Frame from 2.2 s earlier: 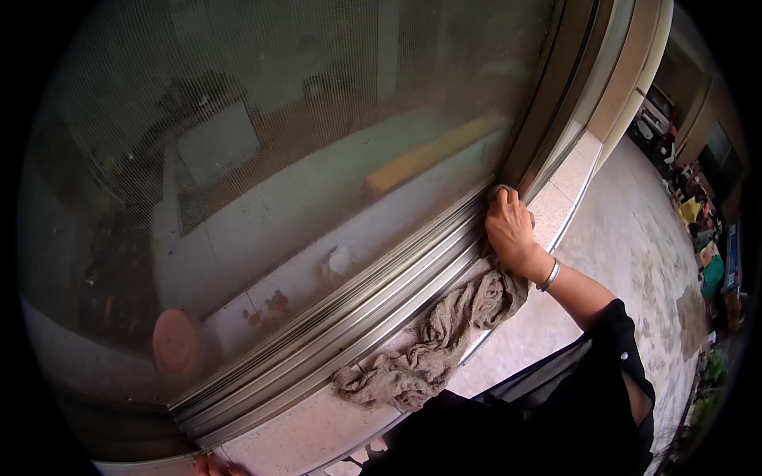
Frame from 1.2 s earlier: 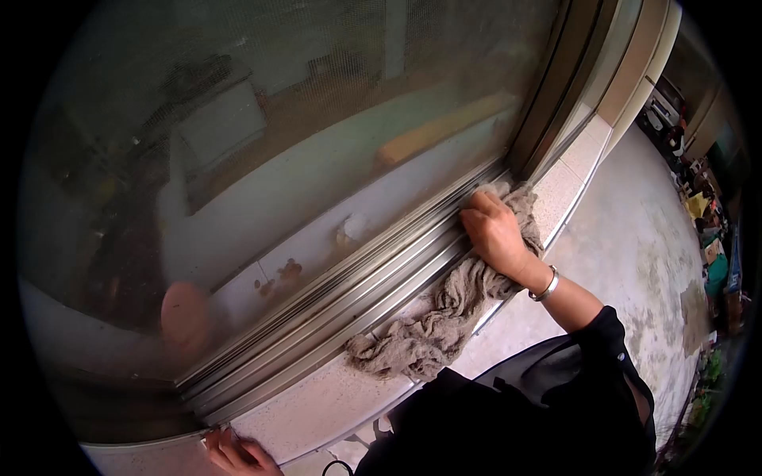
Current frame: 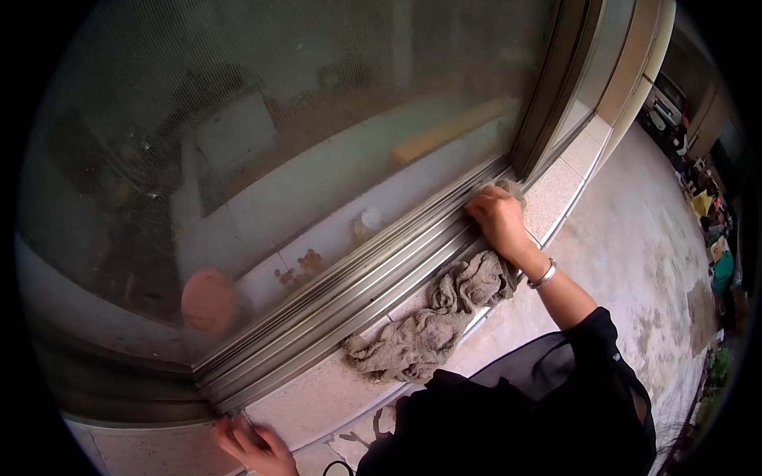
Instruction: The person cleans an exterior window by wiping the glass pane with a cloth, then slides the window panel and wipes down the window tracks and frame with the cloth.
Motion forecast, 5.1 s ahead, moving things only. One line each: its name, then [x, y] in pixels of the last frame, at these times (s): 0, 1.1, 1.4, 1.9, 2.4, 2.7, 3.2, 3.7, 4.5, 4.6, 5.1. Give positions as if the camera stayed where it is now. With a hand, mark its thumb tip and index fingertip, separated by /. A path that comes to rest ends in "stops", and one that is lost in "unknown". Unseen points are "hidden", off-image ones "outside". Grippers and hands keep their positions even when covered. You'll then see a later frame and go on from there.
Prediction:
gray-brown cleaning cloth: [443, 312] [419, 326] [414, 326] [410, 328] [406, 328] [411, 286] [381, 356] [435, 311] [430, 314] [434, 317] [445, 298]
right hand: [458, 223]/[457, 219] [449, 220]/[452, 214] [402, 254]/[405, 250] [422, 229]/[429, 226] [393, 255]/[396, 247] [326, 328]/[313, 316] [361, 297]/[348, 286] [518, 186]/[510, 184] [470, 319]/[455, 308] [480, 304]/[471, 291] [497, 228]/[505, 217]

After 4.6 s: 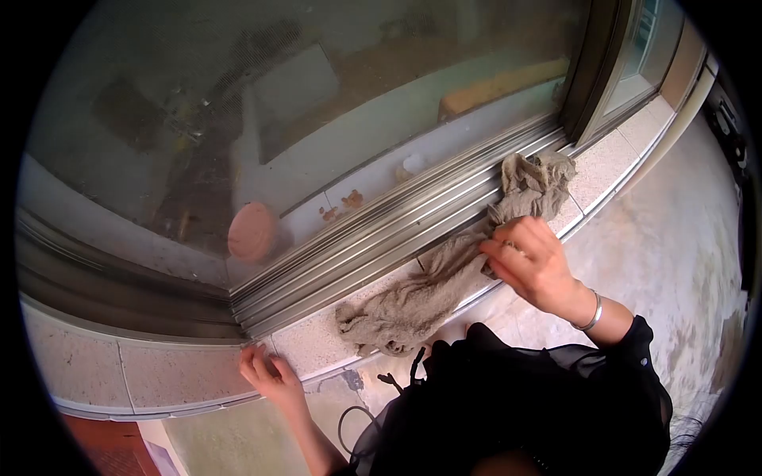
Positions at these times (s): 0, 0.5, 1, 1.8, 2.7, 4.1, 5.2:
gray-brown cleaning cloth: [458, 262] [476, 248] [463, 246] [531, 209] [531, 204] [528, 210] [319, 286]
right hand: [506, 257]/[497, 241] [533, 183]/[542, 174] [490, 248]/[483, 238] [560, 135]/[561, 117] [547, 151]/[550, 132] [530, 155]/[528, 148] [258, 323]/[247, 310]

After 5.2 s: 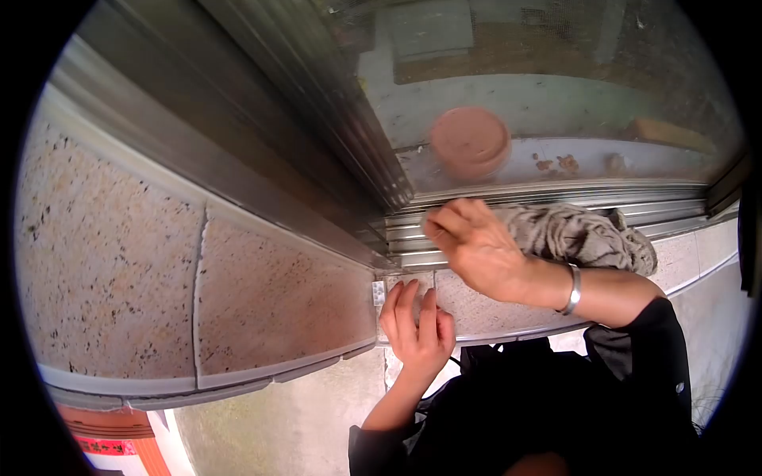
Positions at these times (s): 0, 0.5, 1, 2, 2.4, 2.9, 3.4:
gray-brown cleaning cloth: [560, 236] [556, 242] [551, 239] [561, 241] [626, 239] [706, 243] [713, 259]
left hand: [430, 311]/[431, 292] [450, 305]/[438, 287] [442, 310]/[439, 290] [447, 309]/[436, 290] [431, 308]/[419, 295] [425, 304]/[410, 295] [442, 295]/[427, 286]
right hand: [446, 248]/[434, 227] [427, 283]/[406, 255] [445, 274]/[422, 251] [424, 277]/[410, 258] [549, 268]/[547, 246] [673, 229]/[678, 218] [694, 216]/[700, 207]

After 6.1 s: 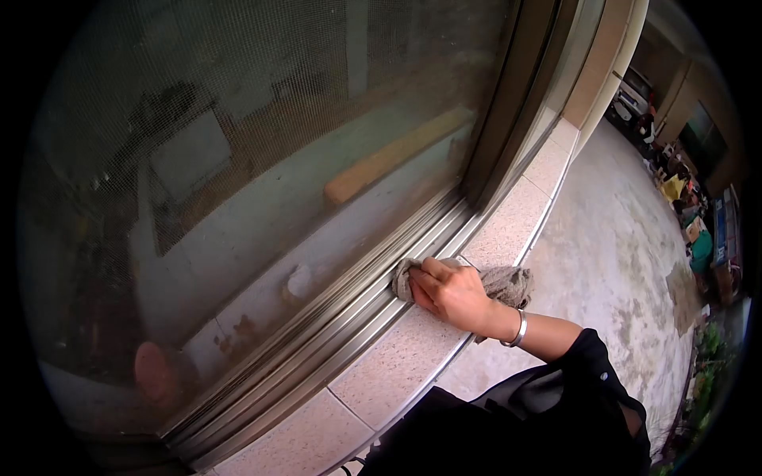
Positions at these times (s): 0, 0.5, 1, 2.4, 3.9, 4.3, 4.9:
gray-brown cleaning cloth: hidden hidden [486, 279] [407, 341] [466, 302] [466, 304] [483, 258]

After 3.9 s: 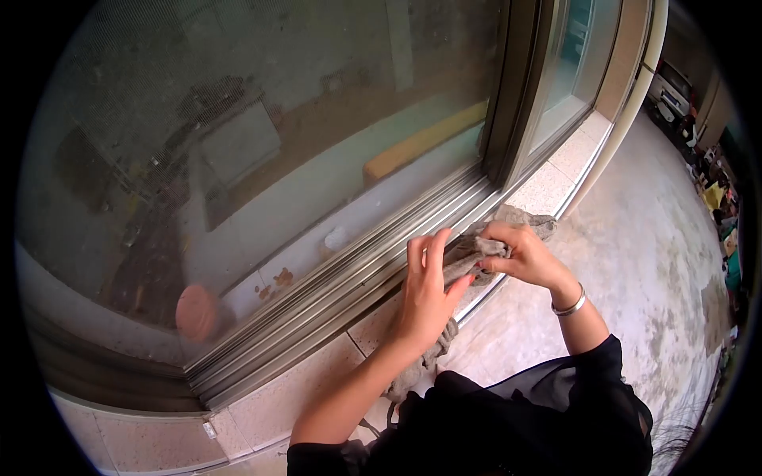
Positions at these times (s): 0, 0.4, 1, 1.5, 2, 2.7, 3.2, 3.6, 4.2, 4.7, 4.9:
gray-brown cleaning cloth: [474, 259] [476, 264] [495, 226] [490, 267] [404, 323] [262, 393] [259, 392] [256, 392] [260, 383] [294, 369] [338, 361]
left hand: [461, 285]/[452, 247] [438, 313]/[438, 283] [488, 261]/[495, 234] [470, 270]/[475, 251] [342, 354]/[350, 339] [241, 451]/[231, 445] [225, 438]/[206, 424] [227, 443]/[211, 429] [224, 435]/[212, 425] stops
right hand: [490, 266]/[486, 239] [514, 192]/[514, 171] [504, 183]/[510, 174] [472, 206]/[484, 197] [382, 273]/[401, 270] [214, 422]/[204, 403] [216, 410]/[205, 407] [243, 423]/[213, 413] [227, 425]/[216, 417] [277, 403]/[259, 392] [323, 373]/[305, 362]

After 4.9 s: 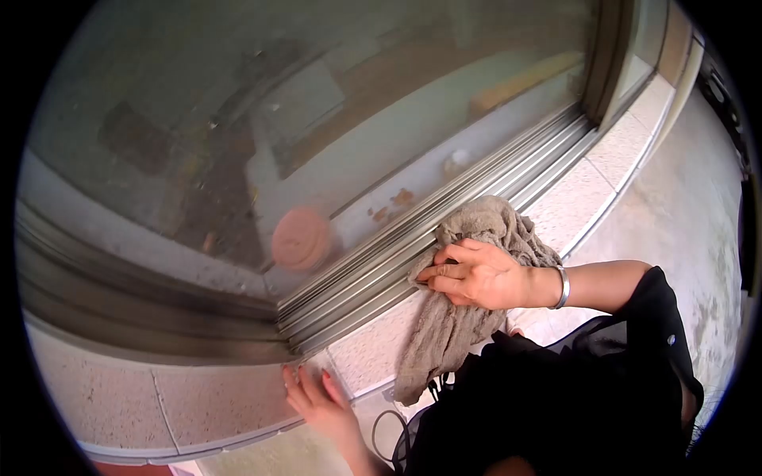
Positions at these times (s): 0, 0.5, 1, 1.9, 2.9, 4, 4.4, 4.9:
gray-brown cleaning cloth: [470, 280] [573, 208] [578, 201] [569, 201] [559, 206] [549, 208] [543, 194] [526, 209]
left hand: [320, 384]/[297, 375] [327, 368]/[301, 364] [322, 366]/[302, 366] [312, 366]/[301, 363] [310, 373]/[295, 366] [309, 383]/[296, 372] stops
right hand: [450, 296]/[435, 284] [580, 169]/[575, 158] [585, 160]/[585, 142] [538, 153]/[534, 145] [544, 143]/[541, 136] [532, 190]/[528, 172] [485, 215]/[480, 207] [469, 219]/[466, 219]

